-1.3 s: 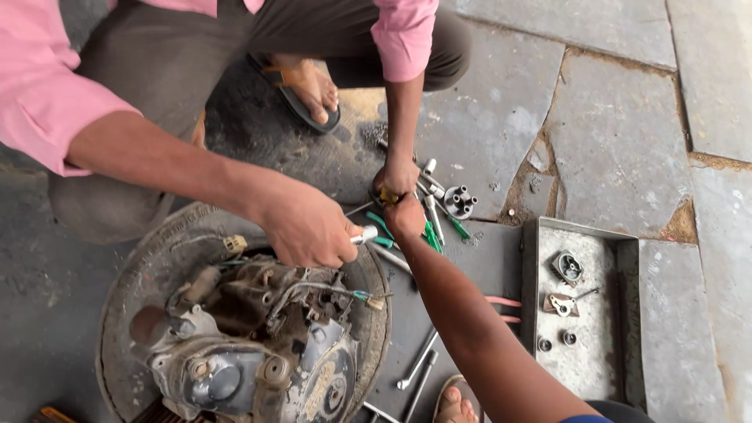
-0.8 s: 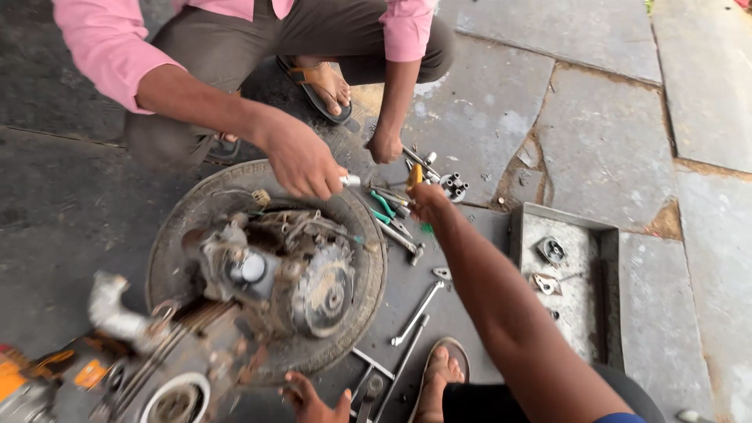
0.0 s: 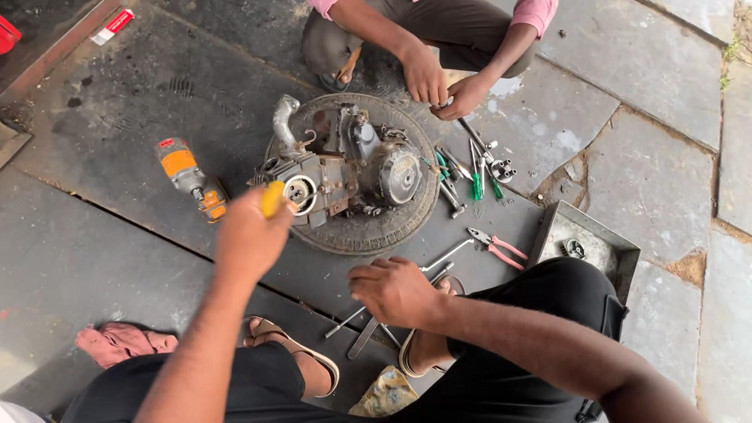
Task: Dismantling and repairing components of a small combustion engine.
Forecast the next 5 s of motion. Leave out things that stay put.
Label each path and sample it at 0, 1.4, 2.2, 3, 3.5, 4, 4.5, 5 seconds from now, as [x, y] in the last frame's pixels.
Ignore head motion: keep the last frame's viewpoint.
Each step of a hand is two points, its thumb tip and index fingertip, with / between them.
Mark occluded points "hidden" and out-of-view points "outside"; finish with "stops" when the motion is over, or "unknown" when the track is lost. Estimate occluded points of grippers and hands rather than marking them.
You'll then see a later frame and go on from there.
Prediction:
yellow-handled hex key: [273, 199] [285, 203] [250, 198] [246, 191] [242, 202] [259, 215] [250, 219] [254, 208]
left hand: [295, 211]/[286, 205] [292, 204]/[284, 203] [255, 181]/[258, 201] [249, 172]/[247, 201] [245, 189]/[240, 181] [236, 189]/[248, 203] [243, 208]/[227, 186] [260, 220]/[241, 175]
right hand: [357, 291]/[357, 283] [369, 205]/[375, 157] [368, 207]/[374, 156] [353, 199]/[371, 159] [228, 172]/[219, 190] [232, 209]/[237, 208] [310, 249]/[312, 246] [317, 259]/[318, 254]

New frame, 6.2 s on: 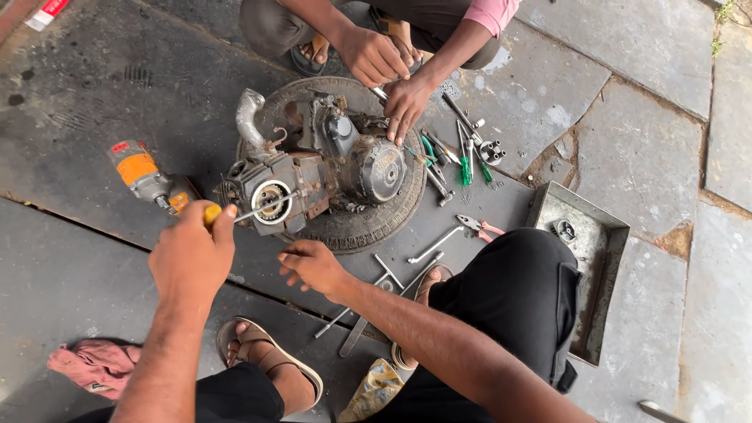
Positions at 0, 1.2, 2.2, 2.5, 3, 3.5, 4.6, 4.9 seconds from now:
yellow-handled hex key: [217, 215] [281, 206] [255, 206] [258, 199] [267, 198] [252, 196] [252, 216] [249, 218]
left hand: [235, 217]/[215, 208] [278, 217]/[268, 208] [265, 203]/[242, 202] [266, 201]/[245, 185] [271, 199]/[241, 173] [260, 207]/[247, 211] [250, 211]/[245, 225] [255, 213]/[244, 219]
right hand: [283, 256]/[281, 259] [300, 261]/[299, 260] [297, 265]/[301, 263] [297, 267]/[300, 263] [295, 255]/[299, 254] [254, 196]/[250, 182] [203, 184]/[206, 182] [219, 186]/[212, 184]

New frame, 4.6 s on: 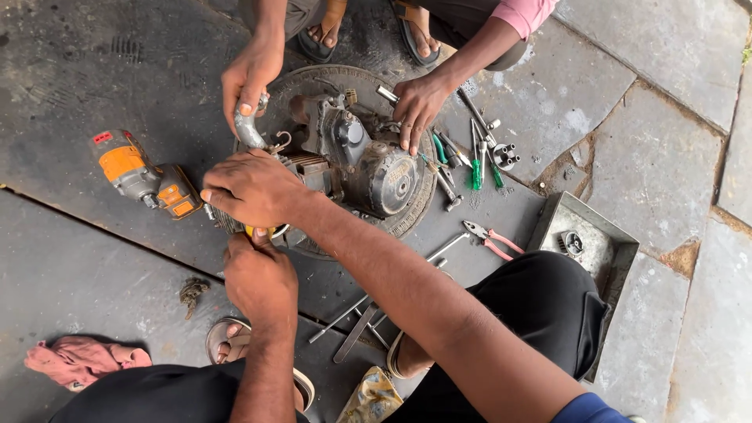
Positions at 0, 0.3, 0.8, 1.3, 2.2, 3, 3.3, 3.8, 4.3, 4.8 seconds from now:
yellow-handled hex key: [261, 230] [257, 231] [260, 234] [264, 236] hidden [390, 257] stops
left hand: [260, 229]/[253, 242] [264, 229]/[252, 234] [267, 236]/[250, 233] [263, 231]/[249, 232] [333, 242]/[317, 243] [314, 298]/[305, 291] [314, 297]/[304, 297] [270, 267]/[273, 270] [256, 230]/[245, 235] [242, 232]/[235, 238]
right hand: [210, 196]/[213, 191] [228, 199]/[220, 195] [250, 199]/[237, 186] [218, 202]/[224, 195] [211, 205]/[225, 203] [367, 298]/[370, 298] [352, 314]/[358, 314] [362, 304]/[367, 305] [353, 299]/[359, 297] [371, 297]/[377, 297]

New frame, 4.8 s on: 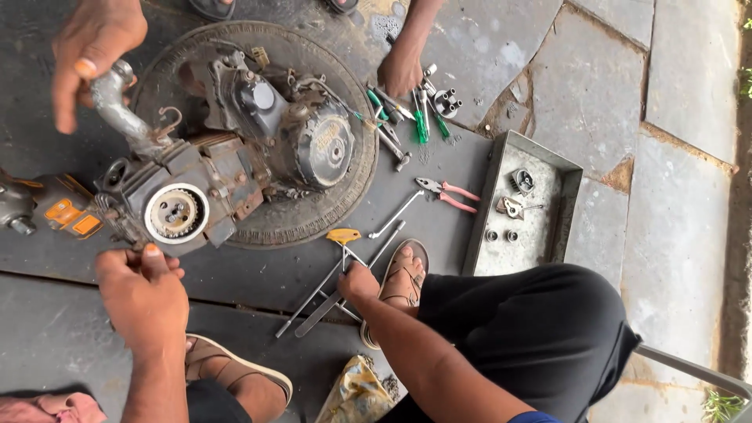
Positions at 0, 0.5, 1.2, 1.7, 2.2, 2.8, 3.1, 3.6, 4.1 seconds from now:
steel T-handle socket wrench: [320, 288] [307, 283] [279, 355] [259, 297] [240, 268] [161, 306] [144, 305] [147, 305] [200, 286]
left hand: [151, 242]/[144, 251] [153, 246]/[137, 256] [219, 211]/[233, 222] [221, 206]/[228, 214] [217, 203]/[224, 211] [423, 224]/[414, 199] [426, 220]/[417, 219] [402, 252]/[376, 289] [366, 292]/[334, 267]
right hand: [340, 274]/[347, 272] [323, 273]/[321, 270] [354, 375]/[330, 285] [358, 255]/[328, 268] [363, 237]/[335, 249] [367, 257]/[318, 269] [349, 273]/[317, 275] [375, 309]/[364, 270] [358, 275]/[373, 263]

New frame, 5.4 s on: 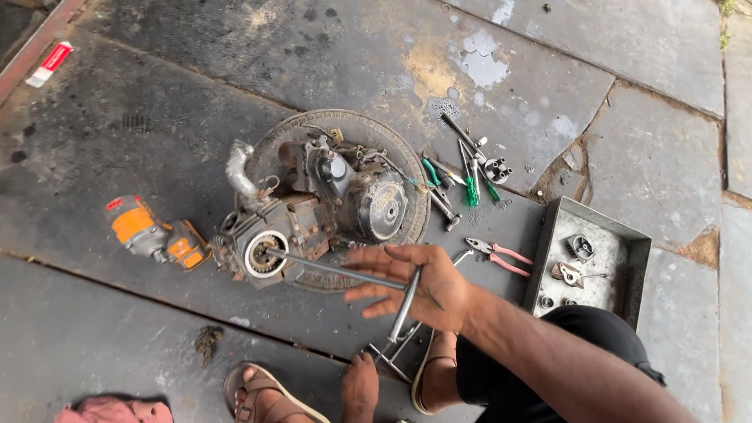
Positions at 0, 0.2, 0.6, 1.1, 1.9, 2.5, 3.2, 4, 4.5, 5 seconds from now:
steel T-handle socket wrench: [353, 274] [345, 276] [339, 271] [333, 271] [339, 274] [345, 268] [329, 272] [340, 270] [330, 253] [327, 256]
flat offset ring spanner: [367, 355] [359, 355] [345, 325] [334, 324] [348, 309] [255, 385] [236, 338] [169, 299] [198, 306] [40, 325]
left hand: [368, 378]/[359, 374] [351, 370]/[340, 365] [309, 360]/[286, 359] [290, 305]/[270, 309] [316, 298]/[295, 313] [236, 318]/[229, 297] [180, 376]/[163, 370] [110, 362]/[112, 399] [186, 346]/[169, 368] [161, 271]/[160, 287]
right hand: [389, 241]/[345, 258] [384, 261]/[349, 249] [377, 252]/[337, 254] [378, 262]/[343, 255] [383, 267]/[347, 263] [391, 264]/[356, 261] [360, 272]/[340, 273] [383, 283]/[362, 275] [384, 239]/[345, 249] [371, 248]/[336, 252]

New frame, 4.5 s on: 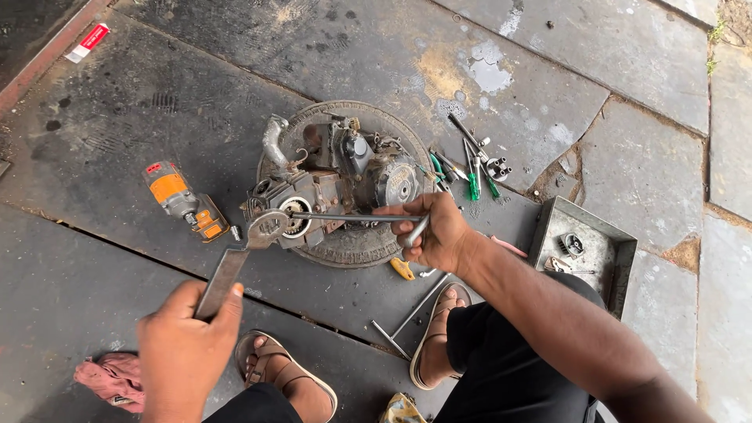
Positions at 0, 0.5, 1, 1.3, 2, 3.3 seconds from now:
steel T-handle socket wrench: [358, 217] [356, 219] [356, 232] [365, 243] [373, 232] [346, 304]
flat offset ring spanner: [237, 258] [113, 254] [114, 288] [238, 269] [306, 301] [287, 298]
left hand: [232, 287]/[216, 307] [224, 211]/[219, 227] [220, 244]/[220, 258] [241, 277]/[233, 280] [323, 321]/[318, 329] [326, 323]/[315, 330]
right hand: [408, 207]/[371, 215] [397, 213]/[363, 217] [394, 225]/[363, 227] [398, 220]/[371, 228] [416, 223]/[377, 229] [418, 295]/[423, 289]

